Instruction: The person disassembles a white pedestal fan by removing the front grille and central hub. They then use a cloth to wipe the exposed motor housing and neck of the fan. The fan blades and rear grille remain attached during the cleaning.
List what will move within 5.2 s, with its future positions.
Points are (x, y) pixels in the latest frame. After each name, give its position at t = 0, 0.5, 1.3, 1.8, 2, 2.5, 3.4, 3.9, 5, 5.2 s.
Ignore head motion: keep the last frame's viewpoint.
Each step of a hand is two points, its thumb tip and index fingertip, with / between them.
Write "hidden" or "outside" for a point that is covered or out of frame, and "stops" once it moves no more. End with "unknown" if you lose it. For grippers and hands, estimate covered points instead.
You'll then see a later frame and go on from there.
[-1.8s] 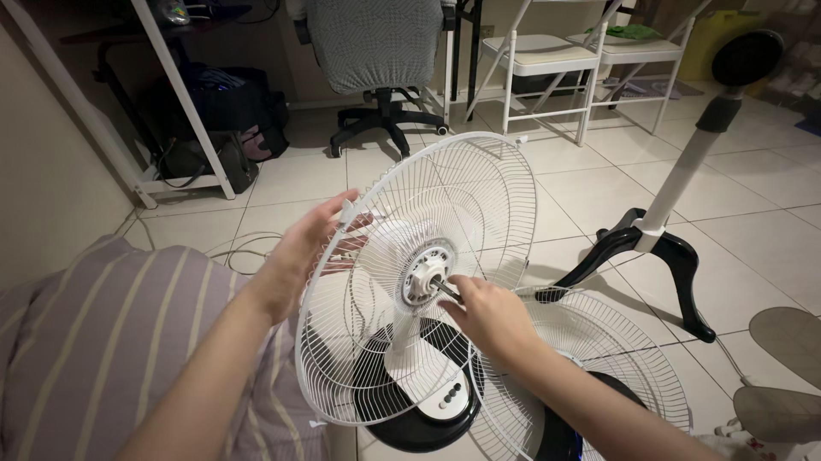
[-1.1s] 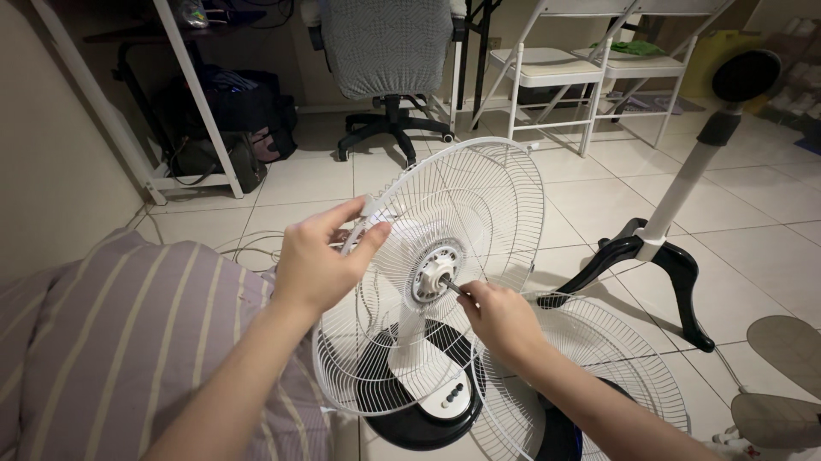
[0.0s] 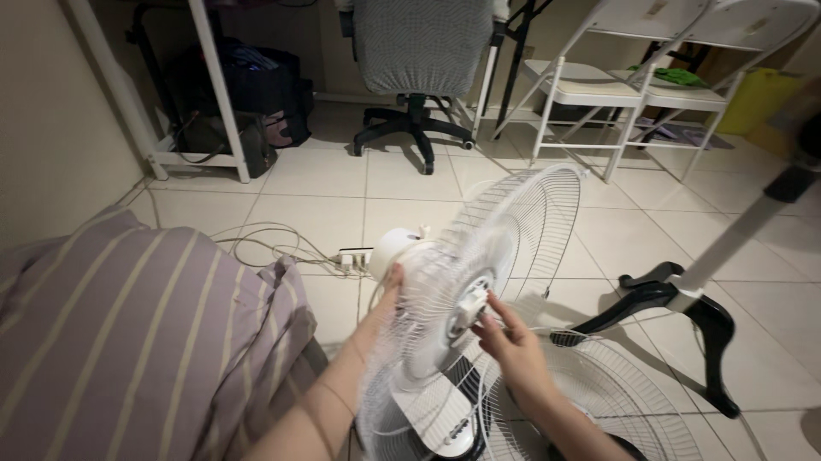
white fan with rear wire grille and black base: (453, 307) (461, 316) (457, 320) (467, 315) (464, 318) (447, 326) (438, 344) (446, 322) (463, 354) (459, 351)
white plastic grille lock nut: (472, 305) (470, 318) (464, 348) stops
left hand: (394, 268)/(428, 279) (399, 291)/(404, 297) (368, 299)/(398, 271) (381, 375)/(369, 327) (358, 358)/(352, 323) (298, 310)/(296, 320) (289, 316)/(273, 303) (299, 303)/(292, 285) (358, 293)/(332, 239) (358, 294)/(331, 239)
right hand: (487, 321)/(487, 296) (499, 309)/(489, 295) (501, 367)/(506, 366) outside/(462, 406) outside/(452, 397) outside/(445, 414) outside/(422, 454) outside/(441, 424) (547, 388)/(530, 323) (514, 370)/(512, 313)

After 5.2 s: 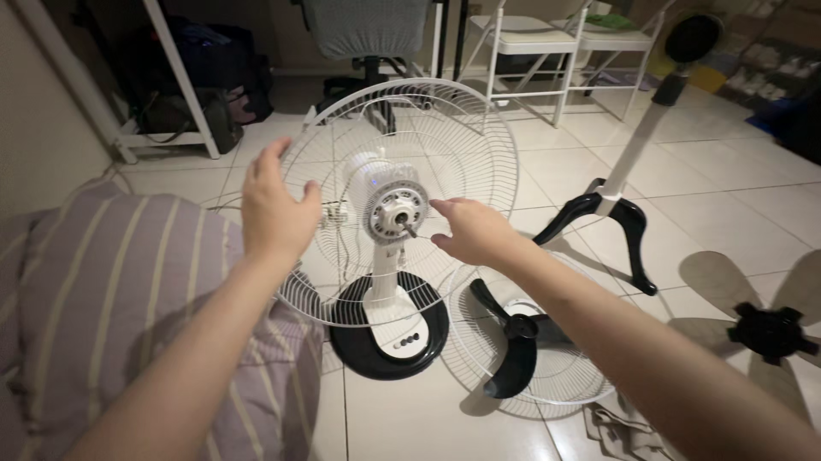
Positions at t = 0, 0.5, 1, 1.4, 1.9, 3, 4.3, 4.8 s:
white plastic grille lock nut: (399, 214) (399, 214) (387, 207) (388, 196) (389, 196) (391, 207) (382, 202) (371, 201)
left hand: (310, 184)/(282, 140) (320, 160)/(293, 128) (277, 214)/(298, 220) (321, 225)/(337, 227) (330, 224)/(347, 226) (317, 230)/(337, 237) (333, 210)/(359, 220) (340, 192)/(369, 204)
right hand: (440, 241)/(437, 202) (434, 229)/(441, 232) (378, 223)/(408, 203) (385, 229)/(409, 201) (386, 234)/(410, 202) (413, 226)/(412, 212) (383, 209)/(409, 238) (369, 217)/(414, 225)

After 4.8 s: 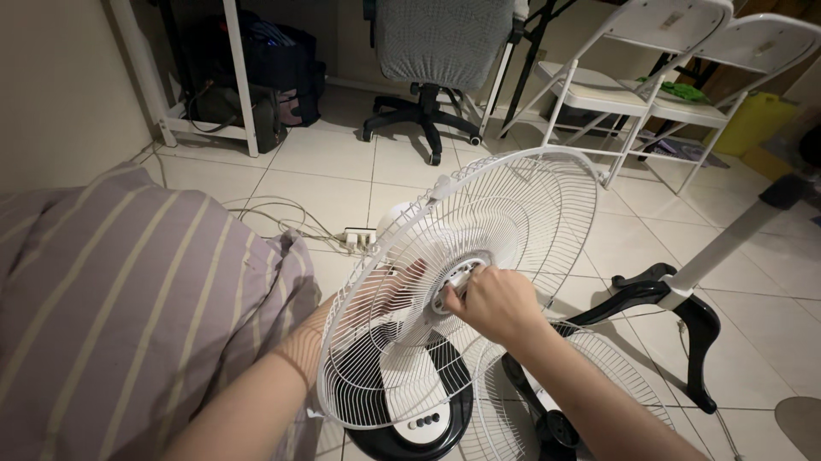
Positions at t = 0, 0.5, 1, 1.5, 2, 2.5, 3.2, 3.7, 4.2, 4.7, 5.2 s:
white fan with rear wire grille and black base: (446, 288) (450, 291) (450, 290) (449, 288) (456, 286) (463, 290) stops
left hand: (411, 247)/(436, 262) (418, 230)/(443, 248) (417, 231)/(444, 254) (393, 249)/(409, 276) (412, 253)/(389, 235) (392, 230)/(388, 220) (376, 219)/(381, 217) (369, 218)/(376, 220) (366, 220)/(375, 214) (368, 219)/(372, 210) (381, 217)/(382, 220)
right hand: (442, 286)/(491, 305) (447, 290)/(497, 314) (448, 288)/(493, 313) (451, 298)/(493, 317) (451, 290)/(494, 307) (502, 269)/(489, 297) (496, 305)/(484, 299) (492, 302)/(481, 300) (488, 301)/(480, 304) (492, 295)/(486, 300) (480, 270)/(474, 306)

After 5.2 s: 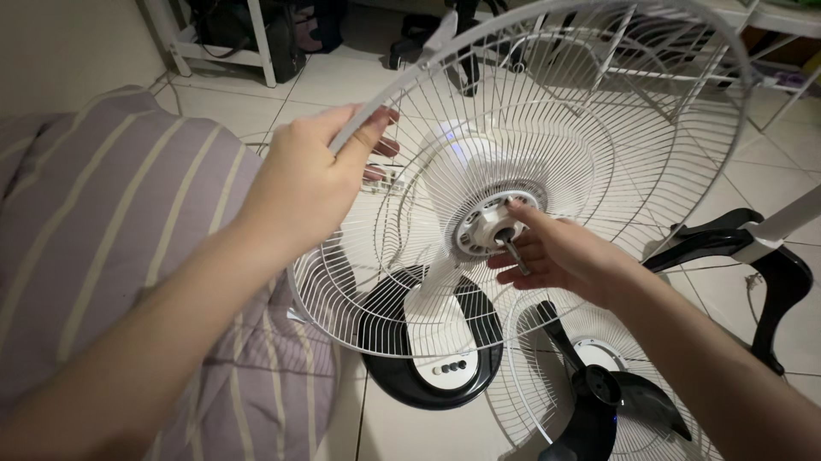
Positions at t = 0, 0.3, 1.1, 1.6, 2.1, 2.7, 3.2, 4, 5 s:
white fan with rear wire grille and black base: (485, 224) (488, 221) (459, 227) (468, 233) (471, 232) (475, 227) (478, 227) (475, 226) (496, 218)
left hand: (383, 121)/(386, 130) (394, 119)/(402, 121) (391, 142)/(396, 130) (385, 145)/(388, 133) (381, 145)/(381, 137) (375, 137)/(380, 145) (379, 137)/(382, 142) (378, 134)/(386, 142) (380, 135)/(387, 135)
right hand: (514, 203)/(503, 247) (504, 213)/(487, 244) (483, 228)/(493, 242) (478, 229)/(514, 255) (492, 203)/(491, 225) (486, 203)/(508, 222) (484, 204)/(511, 219) (475, 211)/(512, 219) (475, 242)/(503, 211)

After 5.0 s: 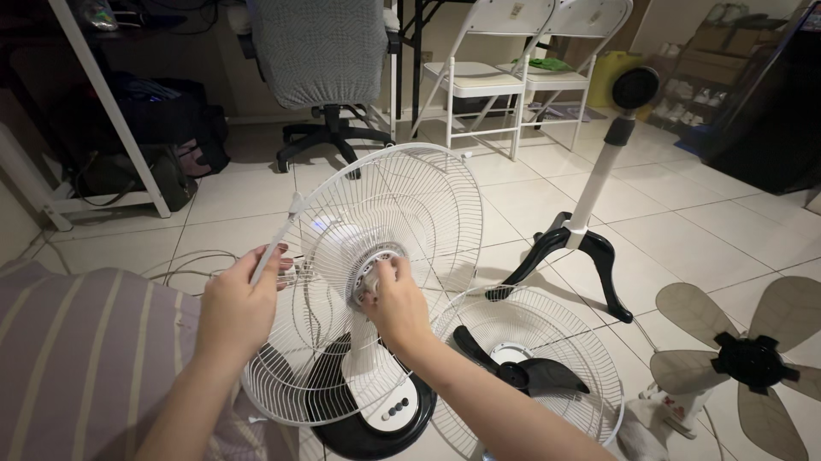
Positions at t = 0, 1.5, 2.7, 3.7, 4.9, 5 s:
left hand: (275, 254)/(280, 251) (275, 258)/(275, 256) (259, 258)/(269, 217) (346, 348)/(357, 293) (243, 286)/(244, 295) (241, 284)/(243, 295)
right hand: (370, 299)/(380, 271) (366, 294)/(393, 275) (366, 293)/(385, 273) (367, 287)/(395, 281) (368, 296)/(393, 270) (365, 298)/(387, 273)

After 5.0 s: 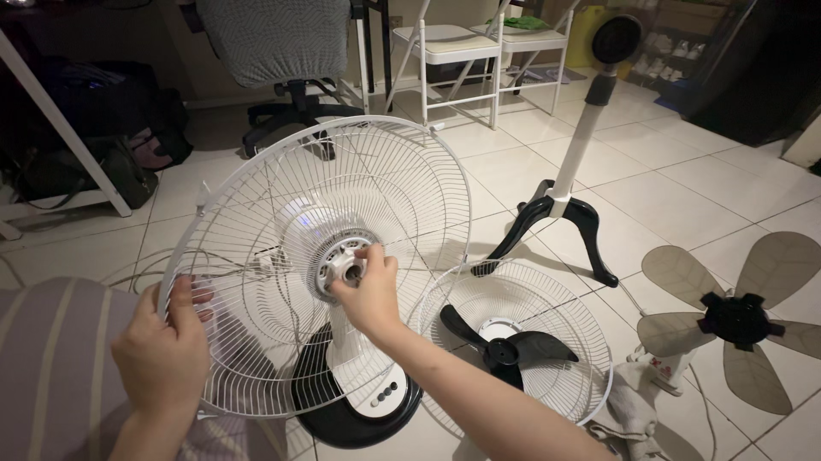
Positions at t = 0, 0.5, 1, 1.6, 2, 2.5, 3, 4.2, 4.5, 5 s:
left hand: (187, 281)/(193, 292) (192, 274)/(198, 285) (189, 274)/(196, 284) (191, 271)/(196, 279) (190, 268)/(195, 277) (190, 267)/(196, 278) (191, 265)/(197, 280) (185, 266)/(194, 276) (184, 267)/(192, 276) (187, 265)/(196, 270)
right hand: (337, 285)/(360, 257) (342, 253)/(370, 255) (330, 269)/(347, 249) (332, 278)/(335, 258) (341, 257)/(368, 250) (331, 258)/(378, 237) (333, 273)/(355, 240) (331, 258)/(363, 246) (330, 284)/(346, 243) (347, 283)/(334, 251)

